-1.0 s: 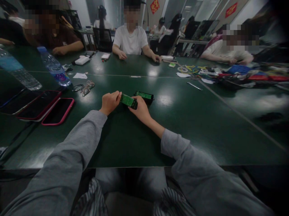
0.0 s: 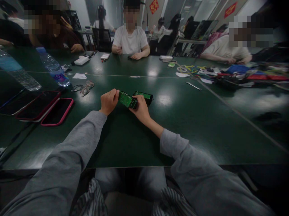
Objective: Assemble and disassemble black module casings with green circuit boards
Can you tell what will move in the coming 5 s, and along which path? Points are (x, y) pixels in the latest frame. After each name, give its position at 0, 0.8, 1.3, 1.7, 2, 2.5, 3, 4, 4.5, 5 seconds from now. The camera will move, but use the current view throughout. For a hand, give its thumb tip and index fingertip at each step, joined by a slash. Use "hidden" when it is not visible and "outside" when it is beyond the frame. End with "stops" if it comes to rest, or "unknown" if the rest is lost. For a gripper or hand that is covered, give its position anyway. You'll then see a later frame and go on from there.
green circuit board: (127, 100) (111, 91) (112, 98) (114, 100) (116, 102) stops
black module casing: (145, 98) (145, 98) (145, 98) (145, 98) (145, 98) (145, 98) (145, 98) (145, 98) (145, 98) (139, 97)
left hand: (118, 92)/(117, 97) (103, 86)/(103, 92) (108, 91)/(106, 96) (111, 92)/(107, 97) (113, 93)/(108, 97) (113, 93)/(109, 97) (113, 93)/(110, 96) (114, 92)/(111, 94) (114, 92)/(112, 96) (114, 92)/(112, 96)
right hand: (132, 107)/(132, 98) (132, 106)/(133, 99) (132, 106)/(133, 99) (132, 106)/(133, 99) (132, 106)/(133, 99) (132, 107)/(133, 99) (132, 106)/(133, 99) (128, 106)/(132, 98) (128, 104)/(131, 97) (136, 98)/(138, 90)

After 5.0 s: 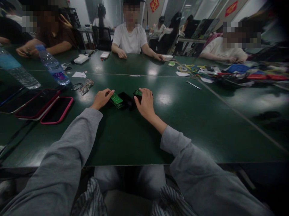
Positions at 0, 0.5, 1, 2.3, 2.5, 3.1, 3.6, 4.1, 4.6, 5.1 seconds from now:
green circuit board: (139, 93) (141, 94) (141, 94) (136, 94) (135, 94) (133, 93) (133, 93) (132, 94) stops
black module casing: (139, 96) (140, 97) (140, 97) (135, 96) (134, 96) (133, 96) (133, 95) (131, 96) stops
left hand: (114, 91)/(112, 95) (114, 91)/(112, 95) (114, 91)/(112, 96) (115, 90)/(114, 92) (116, 91)/(114, 93) (117, 91)/(115, 93) (118, 92)/(117, 94) stops
right hand: (136, 97)/(138, 89) (141, 98)/(143, 92) (141, 100)/(144, 93) (137, 100)/(138, 89) (137, 100)/(137, 89) (136, 100)/(134, 91) (136, 100)/(134, 91) (135, 101)/(132, 91) stops

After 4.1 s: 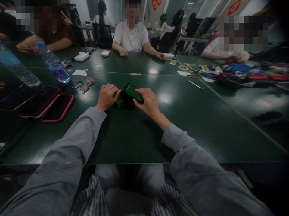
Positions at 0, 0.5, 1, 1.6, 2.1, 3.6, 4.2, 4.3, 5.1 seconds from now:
green circuit board: (133, 92) (132, 94) (133, 94) (131, 96) (130, 97) (111, 87) (104, 87) (104, 87) (119, 88)
black module casing: (133, 95) (131, 96) (133, 96) (131, 98) (131, 100) (152, 86) (156, 91) (155, 90) (158, 93)
left hand: (120, 91)/(118, 94) (120, 91)/(118, 94) (120, 91)/(119, 92) (124, 93)/(119, 96) (124, 92)/(120, 96) (103, 80)/(100, 86) (95, 84)/(95, 89) (96, 85)/(95, 90) (113, 88)/(110, 91)
right hand: (136, 99)/(134, 90) (134, 101)/(133, 92) (136, 100)/(134, 91) (134, 102)/(130, 93) (134, 102)/(130, 91) (152, 91)/(157, 83) (156, 93)/(160, 89) (157, 92)/(160, 88) (131, 103)/(130, 100)

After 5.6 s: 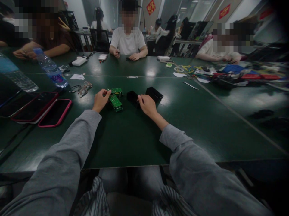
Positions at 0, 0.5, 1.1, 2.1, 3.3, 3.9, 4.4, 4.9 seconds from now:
green circuit board: (116, 91) (116, 91) (115, 91) (115, 92) (125, 98) stops
left hand: (110, 91)/(109, 94) (113, 91)/(112, 96) (109, 92)/(105, 90) (107, 93)/(109, 88) (118, 96)/(120, 95) stops
right hand: (138, 96)/(139, 102) (140, 95)/(140, 101) (140, 95)/(139, 101) (140, 96)/(139, 101) (140, 96)/(139, 101) (140, 96)/(139, 101) (141, 96)/(139, 100) (131, 103)/(128, 99)

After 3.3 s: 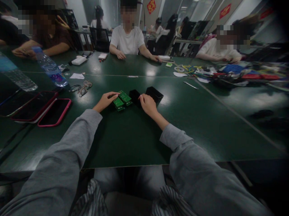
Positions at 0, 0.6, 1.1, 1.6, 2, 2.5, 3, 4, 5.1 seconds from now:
right hand: (141, 96)/(139, 100) (141, 96)/(139, 100) (141, 96)/(139, 100) (131, 102)/(128, 98) (130, 103)/(128, 100) (130, 104)/(128, 100) (131, 102)/(128, 99) stops

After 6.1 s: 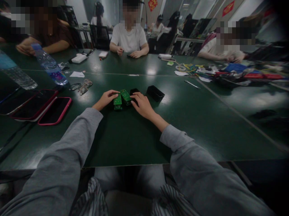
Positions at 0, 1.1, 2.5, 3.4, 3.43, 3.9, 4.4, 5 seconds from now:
black module casing: (134, 92) (134, 92) (136, 96) (139, 105) (141, 107) (198, 116) (209, 116) (231, 114)
right hand: (132, 102)/(130, 97) (132, 103)/(129, 97) (142, 95)/(140, 90) (145, 107)/(142, 107) (145, 108)/(143, 108) (203, 120)/(202, 118) unknown

